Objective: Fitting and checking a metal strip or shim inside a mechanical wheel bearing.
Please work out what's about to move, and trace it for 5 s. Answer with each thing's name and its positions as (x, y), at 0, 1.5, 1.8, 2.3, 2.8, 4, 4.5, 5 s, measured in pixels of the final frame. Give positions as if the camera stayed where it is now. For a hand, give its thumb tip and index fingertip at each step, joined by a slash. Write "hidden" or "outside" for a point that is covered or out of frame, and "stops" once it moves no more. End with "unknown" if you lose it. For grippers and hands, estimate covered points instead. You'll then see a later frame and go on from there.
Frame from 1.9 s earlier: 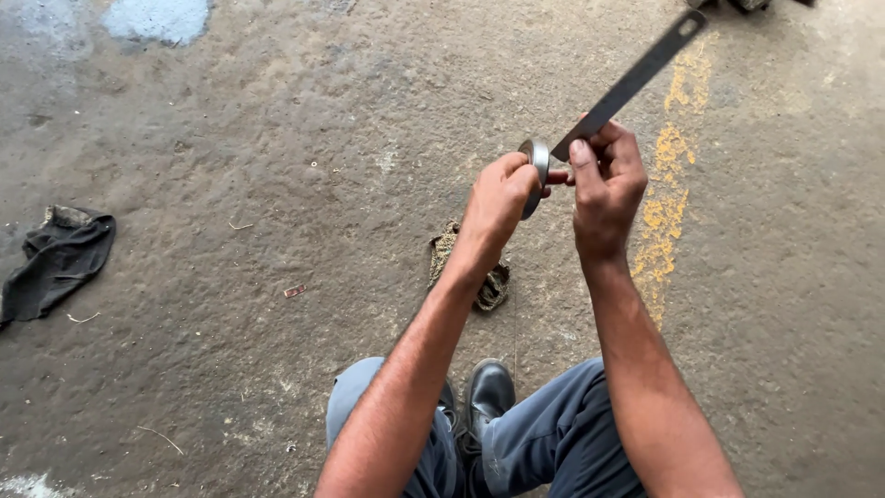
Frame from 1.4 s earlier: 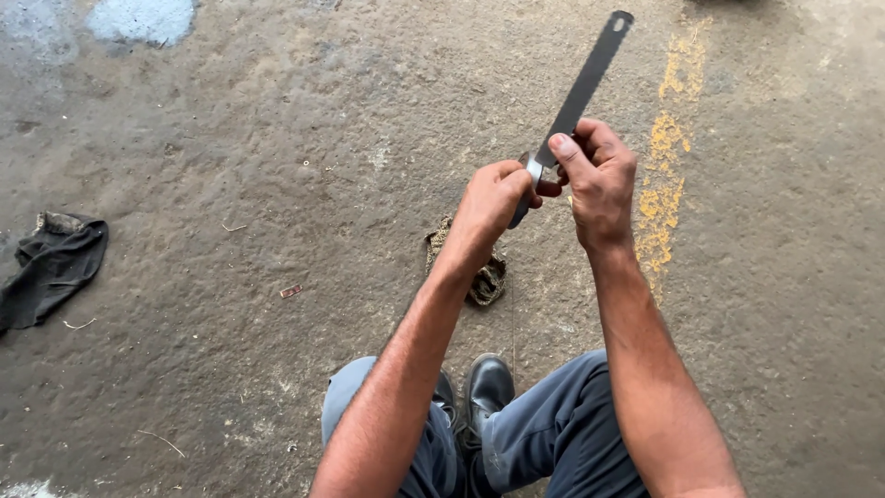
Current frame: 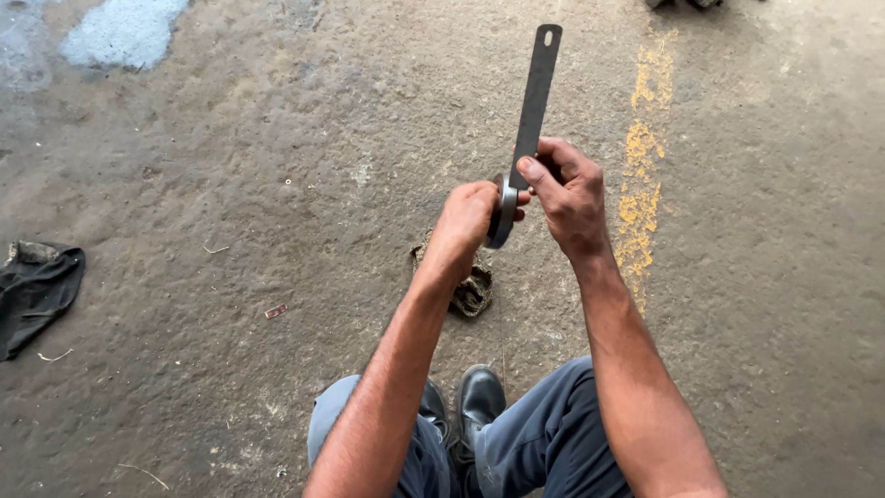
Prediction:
round steel bearing: (502, 212) (500, 209) (497, 210) (504, 216) (502, 212) (489, 192) (495, 193) (496, 199)
flat metal hacksaw blade: (534, 107) (540, 106) (534, 108) (535, 108) (544, 107) (559, 115) (567, 110) (556, 114)
left hand: (495, 192)/(524, 201) (490, 193)/(518, 203) (489, 192)/(518, 198) (501, 190)/(524, 201) (496, 190)/(523, 194) (488, 183)/(498, 192) (493, 189)/(500, 197) (495, 191)/(506, 198)
right hand: (526, 159)/(522, 151) (524, 163)/(523, 153) (519, 165)/(519, 158) (519, 167)/(516, 156) (520, 164)/(520, 160) (519, 164)/(522, 169) stops

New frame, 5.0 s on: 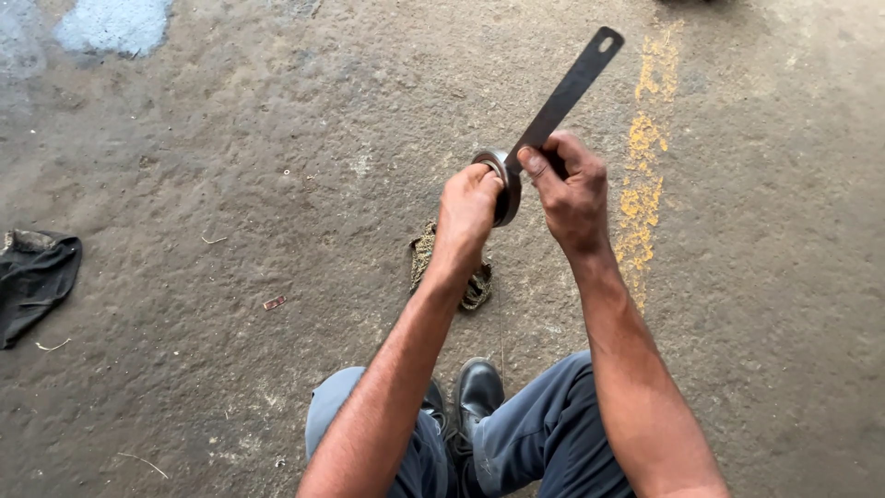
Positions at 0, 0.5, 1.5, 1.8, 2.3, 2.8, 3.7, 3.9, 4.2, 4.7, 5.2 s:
round steel bearing: (499, 187) (483, 182) (508, 172) (517, 179) (482, 176) (462, 165) (496, 186) (512, 192) (580, 234) (575, 400) (475, 357)
flat metal hacksaw blade: (564, 100) (539, 118) (561, 132) (555, 142) (563, 115) (590, 117) (656, 121) (699, 210) (804, 370) outside outside
left hand: (499, 178)/(510, 185) (472, 168)/(487, 160) (487, 153)/(502, 146) (504, 157)/(478, 139) (479, 137)/(468, 124) (464, 136)/(467, 134) (511, 165)/(514, 161) (520, 174)/(528, 165) (614, 228)/(624, 186) (531, 335)/(648, 343) (405, 327)/(493, 303)
right hand: (525, 150)/(528, 156) (501, 165)/(501, 158) (528, 152)/(520, 147) (531, 150)/(519, 151) (521, 151)/(515, 149) (518, 150)/(522, 153) (573, 148)/(570, 151) (615, 226)/(628, 217) (717, 345)/(721, 330) outside outside

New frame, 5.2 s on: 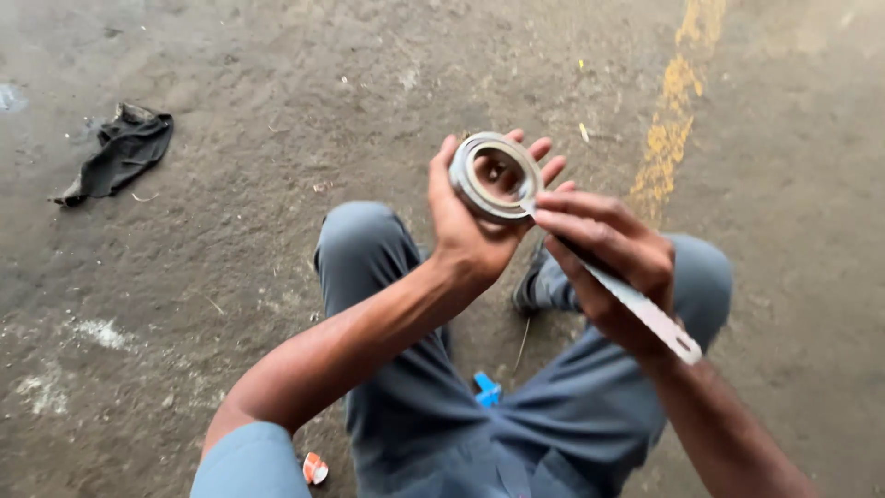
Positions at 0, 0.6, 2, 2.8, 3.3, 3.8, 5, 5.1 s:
round steel bearing: (495, 177) (496, 71) (517, 105) (515, 110) (517, 116) stops
flat metal hacksaw blade: (611, 282) (567, 110) (565, 10) (553, 21) (547, 30) (546, 36) (528, 27) (528, 26)
left hand: (445, 142)/(513, 134) (443, 39)/(504, 30) (478, 68)/(526, 82) (482, 72)/(533, 85) (483, 80)/(532, 92) (484, 78)/(530, 90) (481, 79)/(519, 99) (482, 79)/(521, 99)
right hand: (551, 236)/(544, 217) (512, 84)/(507, 69) (526, 51)/(534, 55) (522, 53)/(535, 26) (519, 56)/(530, 34) (522, 57)/(529, 40) (506, 67)/(508, 40) (506, 68)/(507, 40)

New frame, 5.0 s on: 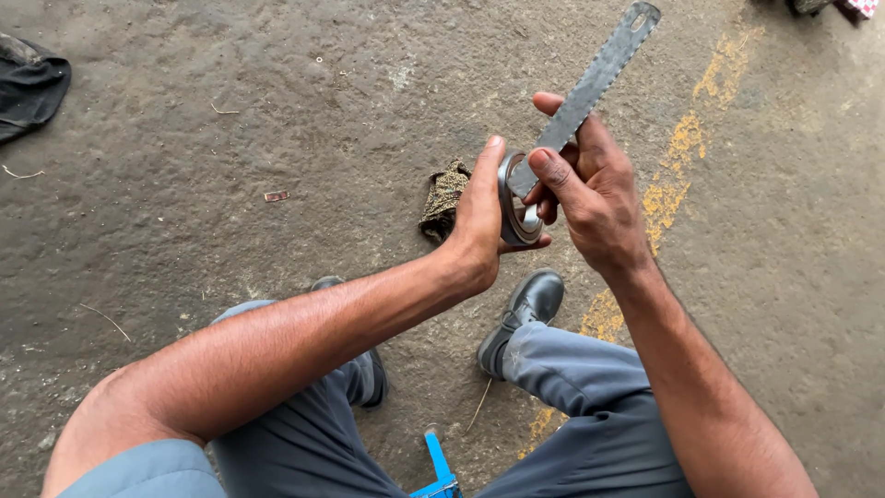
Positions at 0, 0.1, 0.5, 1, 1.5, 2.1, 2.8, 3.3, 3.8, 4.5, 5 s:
round steel bearing: (520, 202) (520, 203) (518, 201) (518, 201) (505, 192) (488, 165) (459, 235) hidden hidden outside outside
flat metal hacksaw blade: (582, 100) (583, 99) (572, 109) (565, 111) (549, 158) (648, 114) (462, 231) (545, 238) outside outside outside
patterned brown rag: (447, 201) (447, 201) (447, 201) (447, 201) (447, 201) (447, 201) (446, 221) hidden hidden outside outside
left hand: (490, 140)/(536, 177) (491, 141)/(540, 178) (489, 141)/(539, 179) (488, 140)/(538, 181) (470, 130)/(519, 160) (455, 98)/(508, 128) (429, 185)/(477, 201) unknown
right hand: (537, 155)/(544, 103) (537, 157)/(543, 104) (530, 172)/(532, 116) (526, 179)/(524, 179) (532, 216)/(526, 200) (602, 136)/(607, 129) (451, 248)/(455, 251) (563, 296)/(559, 291) outside/(869, 496) outside outside

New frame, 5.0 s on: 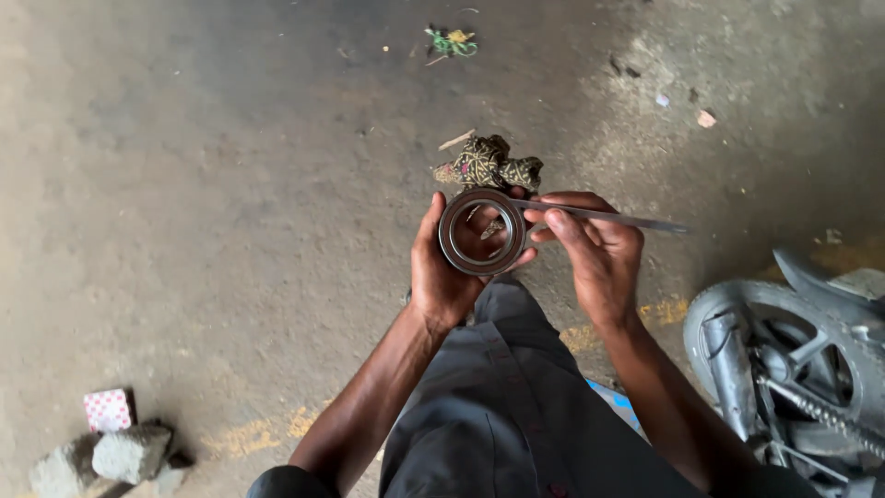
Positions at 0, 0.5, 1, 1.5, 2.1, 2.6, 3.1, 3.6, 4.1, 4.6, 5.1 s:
round steel bearing: (481, 232) (515, 163) (553, 45) outside outside outside outside (649, 4) (634, 13) (631, 22) (632, 67)
flat metal hacksaw blade: (597, 214) (613, 141) (667, 52) (702, 7) outside outside outside outside (703, 21) (705, 17) (631, 35)
patterned brown rag: (487, 166) (525, 101) outside outside outside outside outside outside outside (653, 15) (645, 62)
left hand: (432, 195)/(496, 192) (472, 124)/(526, 131) (505, 7)/(571, 4) outside outside outside outside outside outside outside/(650, 2) (642, 20)/(639, 56)
right hand: (555, 214)/(545, 199) (566, 136)/(560, 120) (619, 62)/(613, 66) (665, 10)/(651, 15) outside outside outside outside (672, 32)/(677, 24) (685, 30)/(674, 33) (656, 43)/(646, 27)

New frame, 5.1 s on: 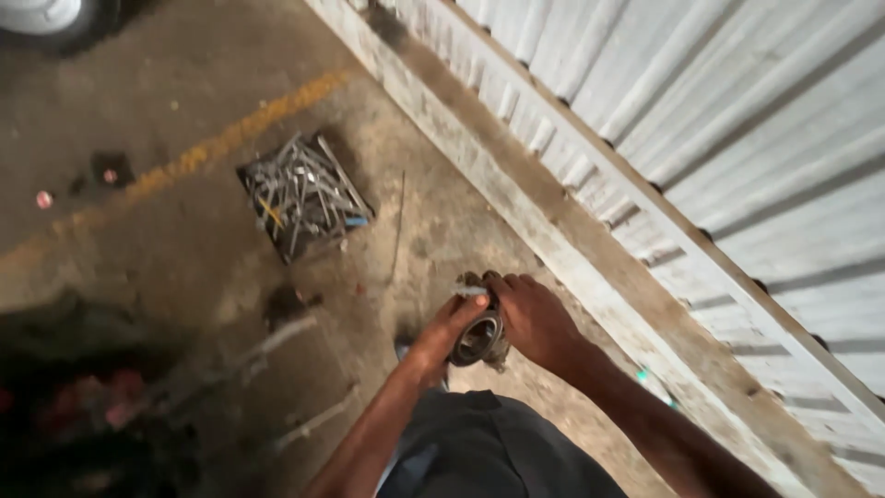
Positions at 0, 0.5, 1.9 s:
round steel bearing: (476, 338) (463, 287) (377, 257)
flat metal hacksaw blade: (474, 290) hidden (428, 258)
patterned brown rag: (492, 318) (476, 244) (431, 298)
left hand: (481, 297)/(488, 297) (455, 244)/(480, 258) (332, 236)/(373, 220)
right hand: (501, 308)/(491, 281) (495, 253)/(480, 235) (444, 258)/(439, 247)

